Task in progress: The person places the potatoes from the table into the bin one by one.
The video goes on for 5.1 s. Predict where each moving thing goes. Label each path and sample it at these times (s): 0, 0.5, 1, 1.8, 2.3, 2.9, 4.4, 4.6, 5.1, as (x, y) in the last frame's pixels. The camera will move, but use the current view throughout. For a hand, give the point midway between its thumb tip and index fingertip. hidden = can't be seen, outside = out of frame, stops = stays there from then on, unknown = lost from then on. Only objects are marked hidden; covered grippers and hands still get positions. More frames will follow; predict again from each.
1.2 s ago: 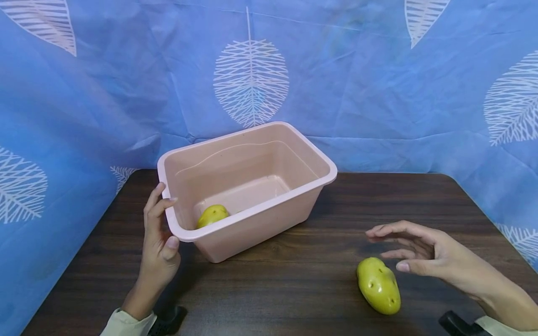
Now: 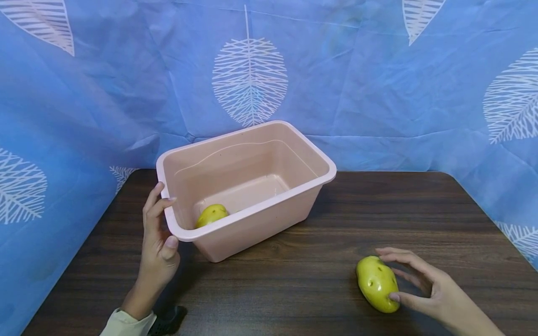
yellow potato: (377, 285) (377, 283) (378, 283) (377, 277) (375, 277) (371, 271) (374, 259) (374, 255) (372, 245)
right hand: (392, 272) (382, 284) (371, 287) (369, 276) (368, 275) (366, 272) (376, 259) (377, 256) (378, 249)

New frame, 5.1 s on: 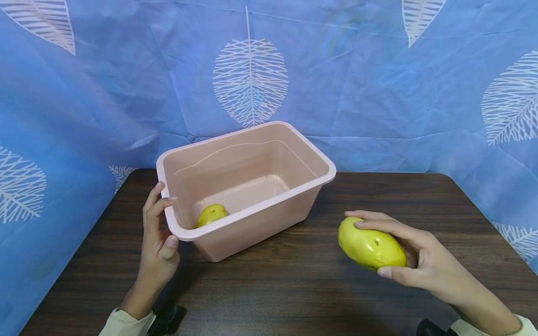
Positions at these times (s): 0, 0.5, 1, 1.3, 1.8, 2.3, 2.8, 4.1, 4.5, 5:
yellow potato: (372, 245) (365, 234) (356, 229) (345, 225) (321, 199) (306, 176) (287, 153) (256, 124) (254, 119) (239, 128)
right hand: (377, 249) (370, 237) (361, 229) (350, 225) (324, 197) (309, 170) (286, 147) (253, 115) (252, 110) (235, 119)

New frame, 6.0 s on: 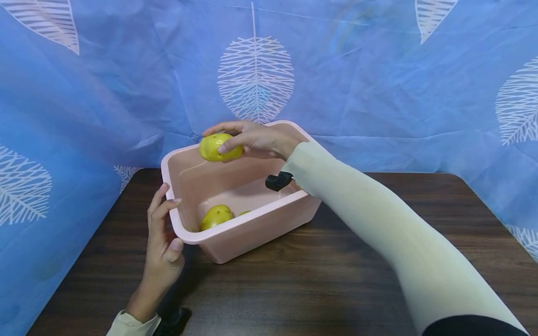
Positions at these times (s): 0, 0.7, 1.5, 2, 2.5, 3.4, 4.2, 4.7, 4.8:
yellow potato: (221, 147) (221, 160) (226, 166) (225, 169) (222, 197) stops
right hand: (218, 143) (219, 156) (223, 164) (223, 164) (226, 161) (231, 152) (241, 145) (261, 138) (268, 138)

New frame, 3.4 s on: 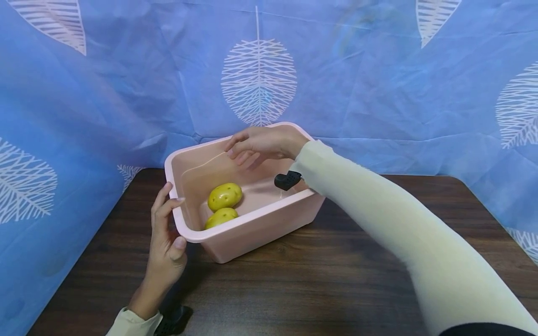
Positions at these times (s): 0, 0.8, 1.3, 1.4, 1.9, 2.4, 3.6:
right hand: (233, 152) (243, 146) (264, 139) (270, 139) (297, 149) (325, 168) (357, 242)

